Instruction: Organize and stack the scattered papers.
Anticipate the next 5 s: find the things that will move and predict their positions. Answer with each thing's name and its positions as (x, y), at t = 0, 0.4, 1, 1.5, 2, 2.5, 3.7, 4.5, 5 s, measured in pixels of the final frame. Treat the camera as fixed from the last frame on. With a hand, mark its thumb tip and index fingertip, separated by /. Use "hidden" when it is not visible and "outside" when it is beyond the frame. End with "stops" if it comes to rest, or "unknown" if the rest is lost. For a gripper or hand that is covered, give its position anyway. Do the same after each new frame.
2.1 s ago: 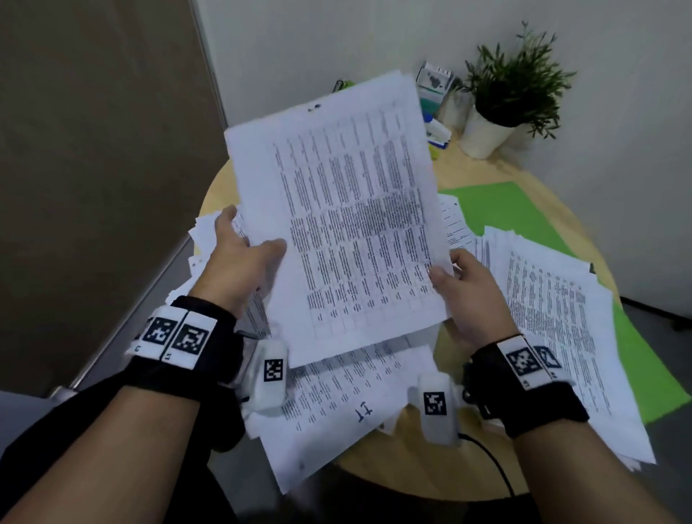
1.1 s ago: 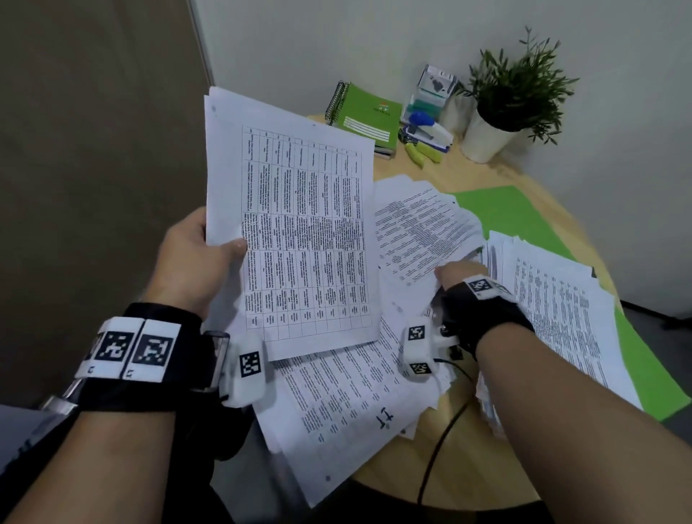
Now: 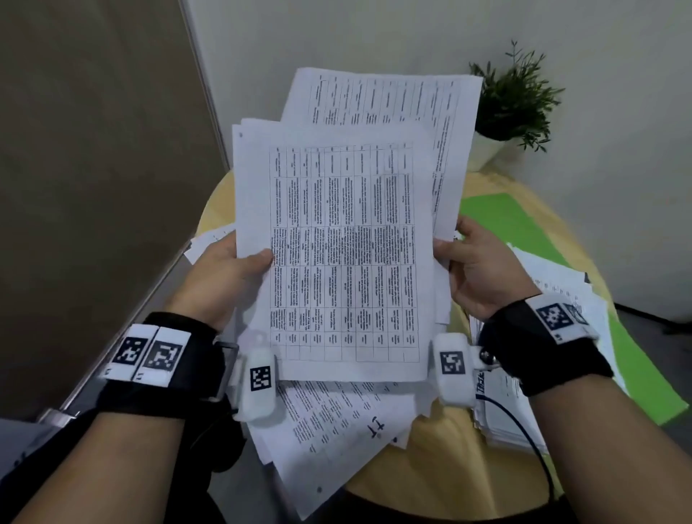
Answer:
bundle of printed sheets: (337, 248) (340, 249) (325, 236) (318, 222) (279, 218) (316, 228) (550, 332) (560, 333) (560, 333)
bundle of printed sheets marked IT: hidden hidden hidden hidden hidden hidden (459, 318) (459, 318) (382, 311)
left hand: (268, 254)/(279, 230) (270, 258)/(280, 221) (250, 247)/(261, 212) (249, 245)/(258, 212) (220, 231)/(217, 200) (244, 242)/(249, 207) (487, 334)/(491, 289) (451, 300)/(433, 264) (318, 293)/(300, 269)
right hand: (428, 245)/(426, 224) (444, 231)/(449, 223) (520, 242)/(517, 236) (406, 258)/(410, 250) (368, 360)/(389, 319) (440, 254)/(430, 240) (609, 380)/(599, 367) (590, 330)/(590, 317) (390, 314)/(416, 304)

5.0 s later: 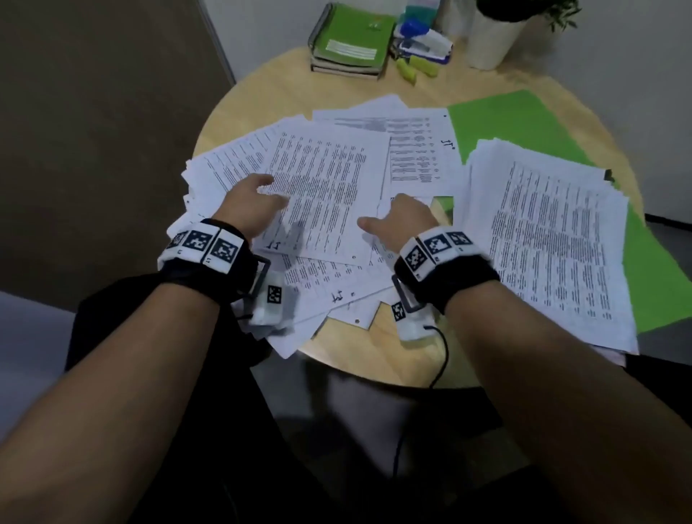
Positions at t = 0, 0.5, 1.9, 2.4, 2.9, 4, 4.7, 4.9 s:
bundle of printed sheets marked IT: (319, 192) (318, 201) (204, 155) (221, 145) (236, 134) (254, 133) (424, 180) (514, 207)
left hand: (286, 196)/(274, 178) (287, 206)/(279, 193) (177, 192)/(171, 155) (192, 190)/(191, 151) (206, 185)/(202, 146) (204, 180)/(198, 136) (357, 191)/(349, 161) (427, 218)/(429, 185)
right hand: (358, 214)/(392, 208) (398, 226)/(400, 227) (352, 230)/(377, 204) (388, 181)/(387, 180) (360, 166)/(359, 166) (394, 157)/(381, 145) (493, 209)/(490, 198) (577, 240)/(578, 229)

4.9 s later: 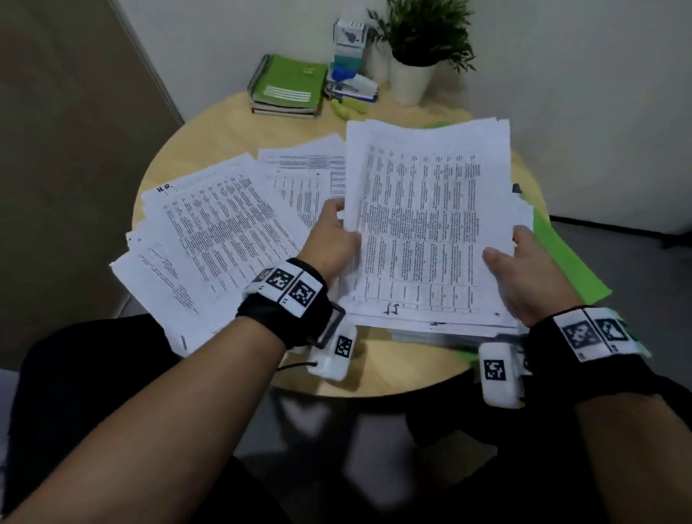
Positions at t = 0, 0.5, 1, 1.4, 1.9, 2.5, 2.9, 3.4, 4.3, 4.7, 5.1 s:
bundle of printed sheets marked IT: (427, 221) (471, 258) (460, 239) stops
bundle of printed table sheets: (227, 232) (227, 232) (227, 232) (227, 232) (227, 232) (227, 232) (239, 228) (183, 187) (192, 180) (135, 184) (156, 179)
left hand: (357, 237)/(356, 208) (432, 259)/(399, 229) (369, 233)/(356, 203) (232, 216)/(229, 194) (199, 217)/(197, 204) (196, 225)/(194, 213) (189, 226)/(185, 212) (148, 230)/(140, 201) (159, 227)/(158, 202) (111, 224)/(100, 199) (124, 221)/(118, 198)
right hand: (482, 245)/(484, 236) (509, 268)/(532, 262) (517, 243)/(533, 236) (374, 234)/(382, 228) (287, 256)/(314, 227) (294, 253)/(322, 228) (320, 219)/(317, 216) (301, 235)/(312, 226) (298, 197)/(291, 197) (296, 269)/(336, 240) (299, 272)/(341, 245)

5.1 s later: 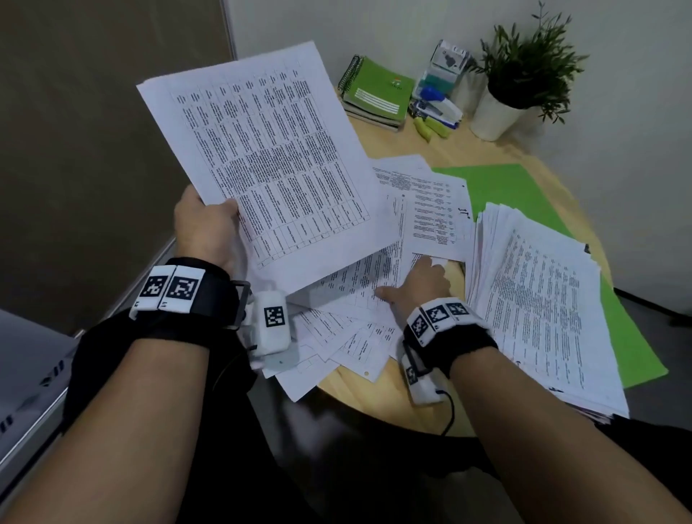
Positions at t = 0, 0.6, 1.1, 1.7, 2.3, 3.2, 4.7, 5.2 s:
bundle of printed table sheets: (270, 167) (327, 192) (239, 178) (277, 181) (400, 223) (553, 310) (546, 273) (546, 273)
bundle of hole-punched sheets marked IT: hidden hidden hidden hidden hidden (355, 275) (356, 198) (301, 193)
left hand: (232, 204)/(228, 178) (263, 215)/(268, 188) (195, 204)/(191, 181) (225, 206)/(224, 185) (344, 239)/(354, 214) (508, 308)/(482, 262) (294, 202)/(251, 182) (251, 202)/(252, 174)
right hand: (376, 289)/(420, 269) (429, 226)/(423, 204) (376, 236)/(396, 233) (418, 228)/(410, 224) (488, 256)/(474, 256) (590, 340)/(615, 346) (414, 231)/(413, 218) (413, 237)/(462, 246)

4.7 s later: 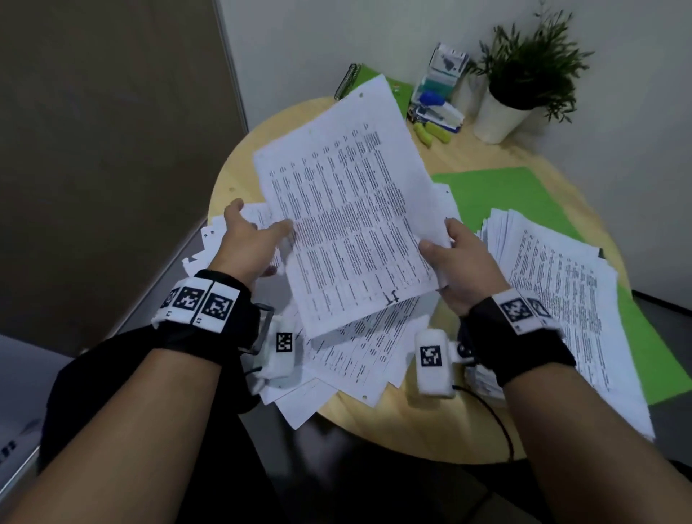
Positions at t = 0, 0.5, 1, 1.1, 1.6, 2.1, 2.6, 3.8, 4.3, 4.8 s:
bundle of hole-punched sheets marked IT: (351, 211) (296, 206) (298, 204) (296, 205) (292, 200) (284, 196) (310, 209) (301, 201) (327, 215) (301, 210)
printed sheet marked IT: (446, 203) (446, 203) (419, 218) (418, 219) (413, 207) (405, 202) (423, 199) hidden hidden hidden
left hand: (287, 218)/(244, 198) (244, 219)/(245, 190) (247, 213)/(248, 184) (247, 213)/(247, 183) (242, 210)/(244, 180) (233, 205)/(236, 174) (258, 209)/(265, 180) (248, 211)/(252, 181) (262, 213)/(276, 181) (243, 214)/(253, 179)
right hand: (413, 243)/(412, 230) (415, 247)/(467, 254) (422, 264)/(433, 258) (425, 262)/(445, 253) (417, 231)/(440, 248) (418, 234)/(439, 232) (431, 209)/(420, 157) (442, 225)/(469, 206) (441, 179)/(450, 136) (416, 148)/(419, 152)

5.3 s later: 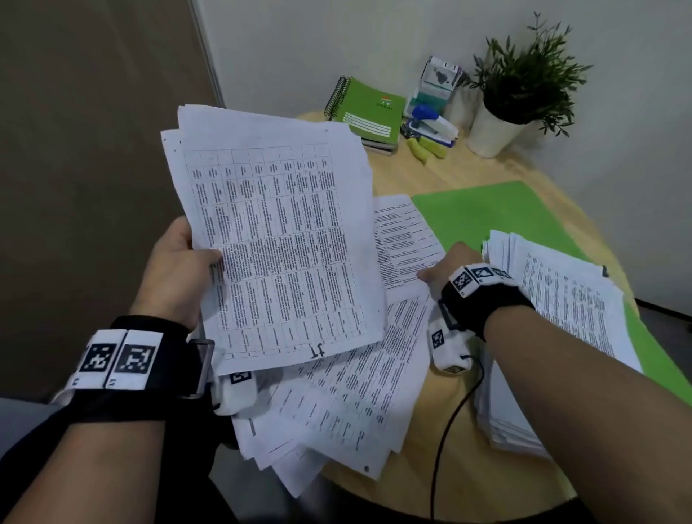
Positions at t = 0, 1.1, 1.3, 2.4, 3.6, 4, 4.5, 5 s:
bundle of hole-punched sheets marked IT: (281, 243) (345, 239) (388, 267) (573, 347) stops
loose pile of printed papers: (335, 389) (335, 389) (335, 389) (335, 389) (301, 386) (319, 373) (364, 334) (577, 374)
left hand: (217, 250)/(227, 216) (274, 248)/(284, 216) (320, 257)/(328, 235) (519, 339)/(483, 289) (219, 325)/(165, 288) (268, 319)/(252, 279) (281, 327)/(279, 304) (395, 320)/(395, 290)
right hand: (417, 273)/(447, 273) (442, 205)/(432, 216) (472, 281)/(462, 267) (653, 365)/(666, 360) (391, 311)/(387, 309) (381, 304)/(397, 290) (418, 296)/(415, 276) (560, 317)/(563, 312)

